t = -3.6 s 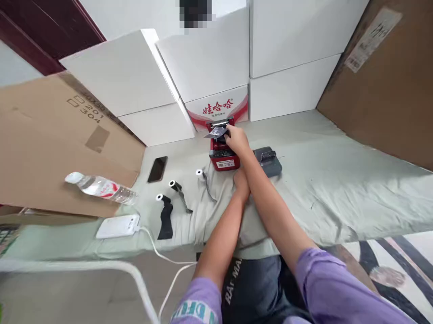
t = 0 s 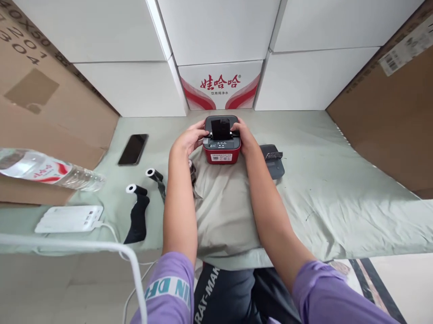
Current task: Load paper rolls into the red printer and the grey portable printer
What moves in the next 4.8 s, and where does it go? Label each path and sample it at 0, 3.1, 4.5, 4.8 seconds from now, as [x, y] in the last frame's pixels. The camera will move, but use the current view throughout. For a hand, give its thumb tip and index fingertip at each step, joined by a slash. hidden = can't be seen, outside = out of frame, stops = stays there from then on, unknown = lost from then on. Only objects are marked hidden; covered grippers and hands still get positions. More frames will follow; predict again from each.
left hand: [208, 134]/[212, 121] [207, 115]/[206, 122] [205, 144]/[199, 141] [203, 143]/[199, 140]
right hand: [231, 128]/[228, 118] [234, 125]/[233, 120] [234, 124]/[233, 120] [244, 119]/[234, 120]

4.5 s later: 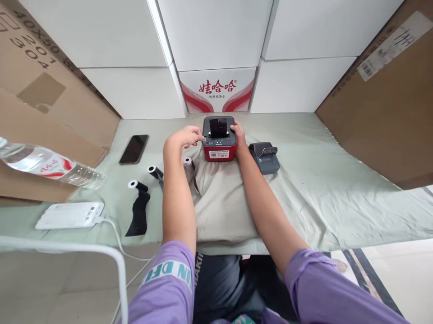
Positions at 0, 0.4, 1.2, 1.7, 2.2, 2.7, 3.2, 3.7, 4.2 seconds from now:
paper roll with mottled dark tail: [218, 127] [218, 127] [218, 127] [218, 127] [218, 127] [218, 127] [221, 131] [195, 123] [177, 164]
right hand: [231, 123]/[230, 121] [240, 120]/[231, 121] unknown

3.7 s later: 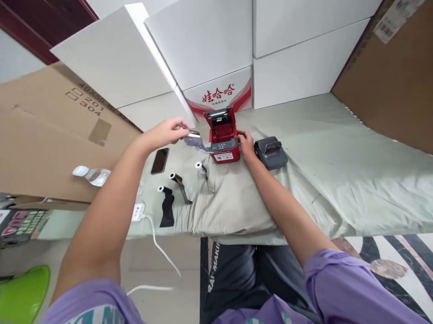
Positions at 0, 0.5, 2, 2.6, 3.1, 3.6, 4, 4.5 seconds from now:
paper roll with mottled dark tail: [194, 137] [189, 170] [191, 176] stops
paper roll with dark tail: [176, 179] [176, 179] [168, 147] [196, 130] [224, 121] [224, 128] [218, 127] [218, 127]
left hand: [189, 136]/[193, 134] [190, 173]/[191, 168] [178, 154]/[172, 143] [207, 140]/[203, 134] [223, 137]/[224, 130] [226, 139]/[224, 136] [220, 108]/[218, 111] [230, 121]/[220, 132]

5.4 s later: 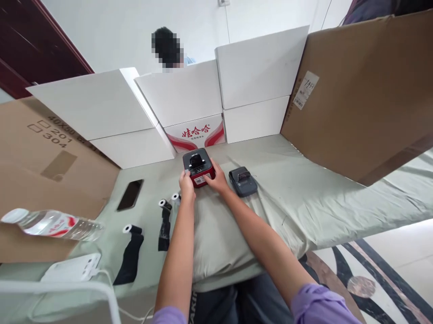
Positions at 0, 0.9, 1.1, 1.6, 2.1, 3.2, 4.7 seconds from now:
left hand: [190, 171]/[191, 166] [229, 178]/[230, 174] [228, 178]/[226, 175] [225, 180]/[228, 175] [226, 189]/[229, 180] [224, 186]/[229, 178] [225, 183]/[229, 177]
right hand: [203, 176]/[208, 158] [249, 163]/[247, 161] [246, 169]/[244, 162] [249, 170]/[246, 164] [249, 170]/[247, 165] [250, 167]/[251, 160] [169, 203]/[167, 198]

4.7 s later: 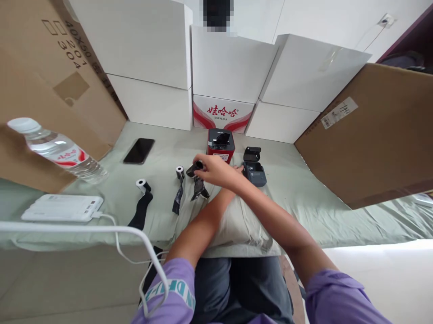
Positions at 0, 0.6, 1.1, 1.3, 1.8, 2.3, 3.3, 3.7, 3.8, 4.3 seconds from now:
white paper roll with grey tail: hidden [192, 167] [241, 154] [265, 153] [257, 162] [254, 163] [253, 167] hidden hidden hidden
small black paper roll: [195, 169] [188, 181] stops
left hand: [240, 171]/[243, 167] [241, 172]/[243, 167] [241, 172]/[243, 172] [241, 172]/[244, 168] [248, 175]/[255, 169] [253, 177]/[258, 176] [243, 172]/[250, 164] [245, 168]/[246, 160] [247, 169]/[248, 162] [246, 170]/[249, 164]
right hand: [197, 171]/[195, 166] [188, 166]/[193, 164] [243, 152]/[239, 150] [267, 154]/[267, 152] [259, 163]/[260, 158] [256, 164]/[254, 158] [260, 157]/[260, 150] [260, 163]/[257, 158] [260, 167]/[255, 159] [259, 170]/[255, 156]

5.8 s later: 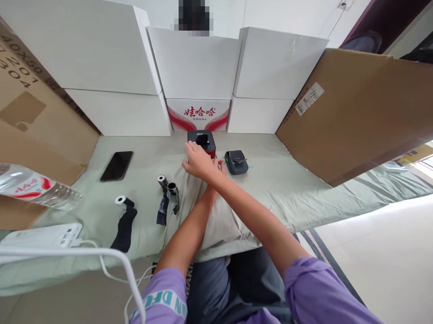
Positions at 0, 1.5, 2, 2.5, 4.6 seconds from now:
paper roll with mottled dark tail: [163, 183] [163, 183] [163, 183] [163, 183] [199, 140]
paper roll with dark tail: [202, 140] [200, 141] [202, 141] [131, 166] [141, 197]
right hand: [185, 161]/[182, 142] [203, 136]/[199, 139] [203, 145]/[199, 144] [107, 150]/[110, 157] [204, 140]/[201, 135]

